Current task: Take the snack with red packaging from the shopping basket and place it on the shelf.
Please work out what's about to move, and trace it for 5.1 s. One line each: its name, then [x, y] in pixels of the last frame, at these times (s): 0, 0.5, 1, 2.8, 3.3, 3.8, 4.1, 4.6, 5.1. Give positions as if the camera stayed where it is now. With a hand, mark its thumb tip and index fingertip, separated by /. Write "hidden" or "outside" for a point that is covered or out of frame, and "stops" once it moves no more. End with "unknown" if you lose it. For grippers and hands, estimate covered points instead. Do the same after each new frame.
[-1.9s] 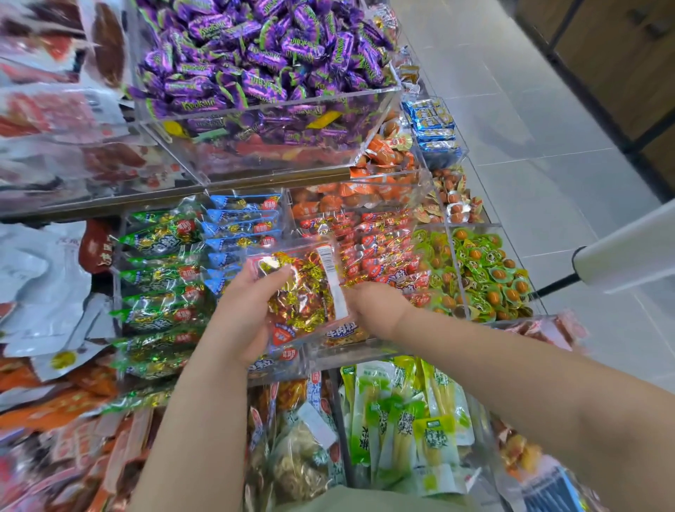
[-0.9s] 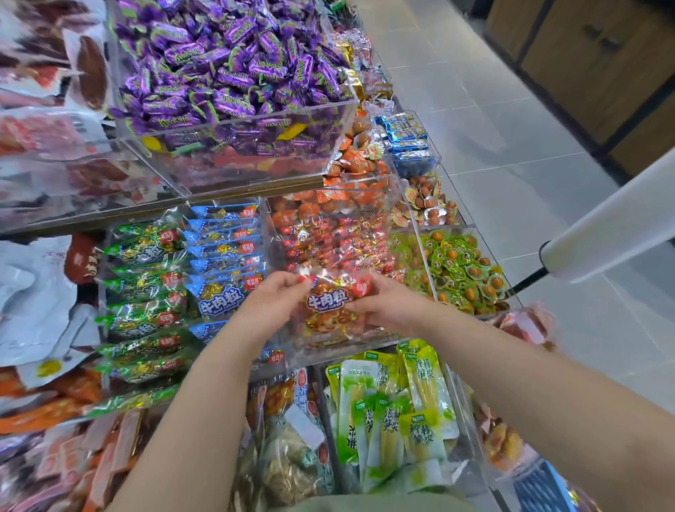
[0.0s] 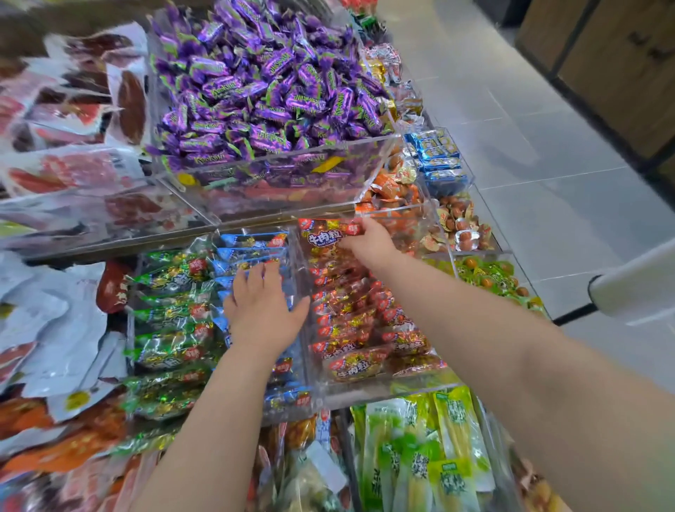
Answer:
left hand: [305, 294]/[271, 262] [310, 302]/[269, 259] [308, 301]/[269, 259] outside outside outside outside outside outside
right hand: [339, 241]/[343, 230] [359, 233]/[357, 229] [369, 245]/[379, 235] outside outside outside outside outside outside

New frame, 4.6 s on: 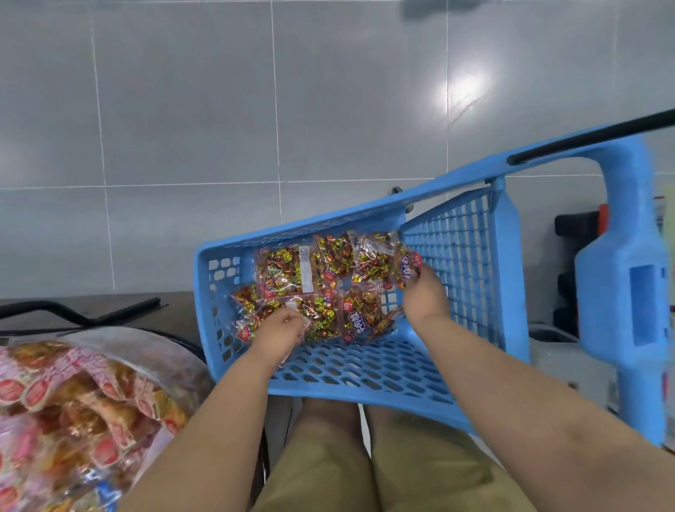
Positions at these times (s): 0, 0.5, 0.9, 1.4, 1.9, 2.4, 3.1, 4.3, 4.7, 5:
red beef snack packet: [290, 319] [312, 321] [290, 332] [284, 325] [289, 335] hidden hidden hidden hidden hidden
red beef snack packet: [407, 268] [344, 316] [305, 326] [295, 314] hidden hidden hidden hidden hidden hidden
red beef snack packet: hidden hidden [385, 318] [344, 299] [287, 312] [282, 318] [261, 447] outside outside outside
red beef snack packet: [361, 315] [361, 315] [361, 315] [361, 315] [361, 315] [361, 313] [409, 384] outside outside outside
left hand: [300, 316]/[306, 320] [339, 294]/[327, 286] [294, 315]/[284, 306] [283, 298]/[282, 296] [278, 300]/[265, 292] [276, 308]/[259, 302] [256, 443]/[227, 433] outside outside outside
right hand: [417, 272]/[415, 277] [355, 299]/[347, 306] [400, 322]/[386, 314] [360, 289]/[364, 284] [371, 297]/[379, 285] [372, 331]/[378, 302] [399, 375]/[409, 368] outside outside outside

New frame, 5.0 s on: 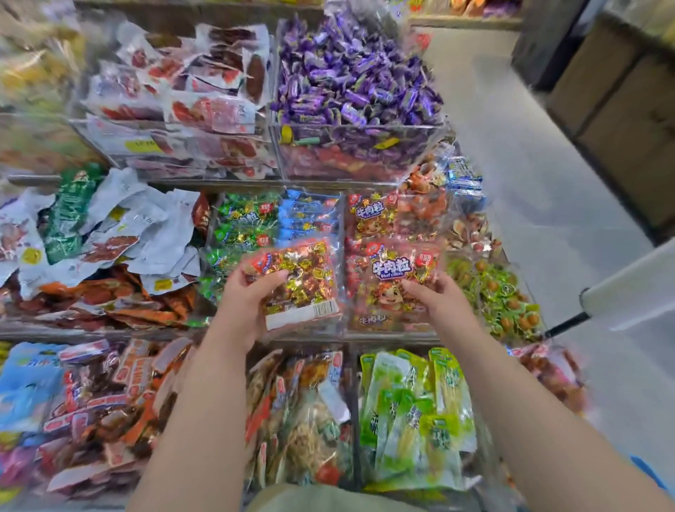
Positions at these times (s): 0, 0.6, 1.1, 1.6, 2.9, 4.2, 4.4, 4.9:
red beef snack packet: hidden hidden hidden hidden [307, 244] [325, 254] [344, 246] [371, 240]
red beef snack packet: hidden hidden hidden hidden [318, 234] [337, 238] [355, 233] [375, 236]
red beef snack packet: [296, 285] [292, 245] [297, 238] [337, 239] [391, 224] [376, 217] hidden hidden
red beef snack packet: [399, 277] [371, 219] [371, 210] [374, 175] [374, 175] hidden hidden hidden
left hand: [290, 277]/[276, 253] [280, 234]/[278, 233] [284, 225]/[282, 222] [340, 222]/[315, 219] [313, 214]/[308, 214] [323, 225]/[327, 223] [339, 223]/[342, 219] [365, 230]/[361, 209]
right hand: [400, 281]/[411, 276] [374, 224]/[391, 223] [362, 237]/[404, 200] [350, 242]/[357, 227] [401, 236]/[412, 230] [374, 232]/[410, 204] [379, 252]/[377, 252] [375, 251]/[390, 234]

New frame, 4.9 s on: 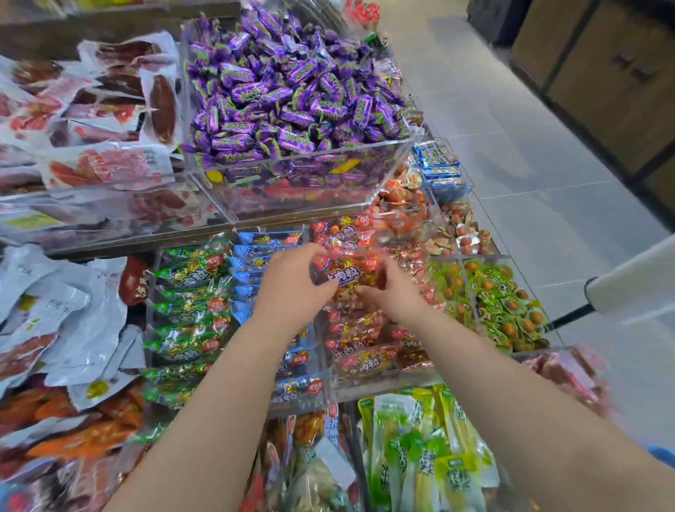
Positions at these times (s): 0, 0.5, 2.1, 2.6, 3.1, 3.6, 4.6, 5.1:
left hand: [335, 276]/[326, 250] [349, 287]/[333, 234] [419, 490]/[420, 497] outside unknown
right hand: [353, 289]/[367, 263] [358, 290]/[376, 235] [490, 491]/[488, 479] outside outside outside outside outside

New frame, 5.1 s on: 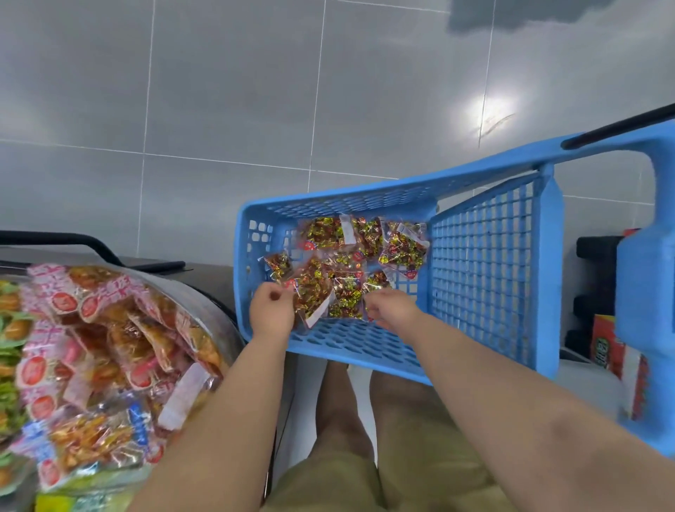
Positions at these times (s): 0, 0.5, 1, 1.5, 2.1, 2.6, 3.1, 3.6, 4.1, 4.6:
red beef snack packet: [313, 290] [325, 286] [286, 296] [296, 283] [310, 288] [286, 294] hidden hidden hidden hidden
red beef snack packet: [327, 233] [327, 233] [331, 240] [317, 284] [328, 294] [308, 303] [192, 391] outside outside outside
red beef snack packet: [405, 246] [405, 246] [405, 246] [405, 246] [403, 241] [393, 280] [225, 423] outside outside outside
left hand: [288, 285]/[286, 295] [322, 278]/[322, 268] [283, 284]/[280, 278] [311, 267]/[302, 266] [320, 281]/[308, 273] [300, 290]/[288, 281] [164, 400]/[179, 387] outside outside outside
right hand: [364, 298]/[362, 306] [332, 279]/[332, 280] [343, 247]/[355, 240] [332, 292]/[328, 278] [390, 242]/[434, 258] [400, 281]/[405, 276] [264, 435]/[282, 449] outside outside outside

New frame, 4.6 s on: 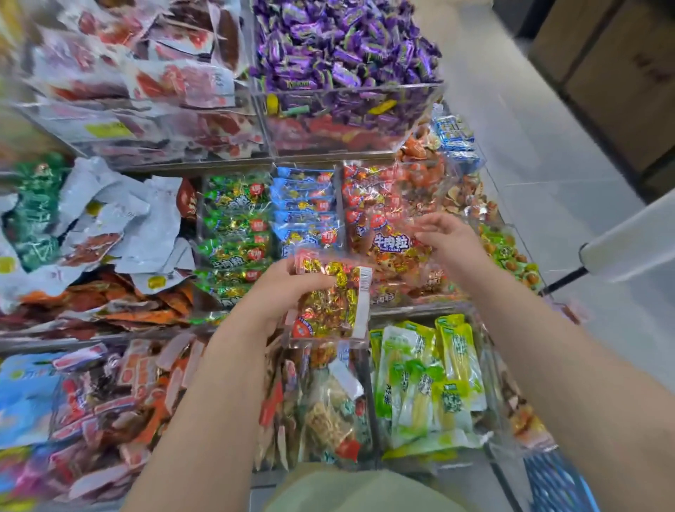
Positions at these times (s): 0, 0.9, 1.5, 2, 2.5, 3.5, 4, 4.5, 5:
red beef snack packet: hidden hidden hidden hidden hidden [353, 237] [307, 219] [316, 221] [333, 209]
red beef snack packet: [331, 298] [342, 248] [342, 243] [342, 244] [355, 244] [406, 236] [389, 261] [386, 240] [390, 252]
red beef snack packet: [388, 249] [389, 240] [387, 224] [379, 213] [385, 214] stops
left hand: [337, 280]/[324, 271] [338, 235]/[317, 243] [332, 238]/[328, 248] [332, 238]/[329, 248] [343, 236]/[339, 241] [381, 238]/[370, 227] [305, 205]/[298, 205] [318, 207]/[311, 203] [336, 201]/[329, 193]
right hand: [417, 236]/[415, 225] [370, 275]/[409, 207] [366, 257]/[424, 198] [362, 244]/[405, 182] [396, 234]/[441, 201] [397, 253]/[424, 221] [396, 276]/[401, 264] [384, 251]/[390, 239] [391, 253]/[414, 216]

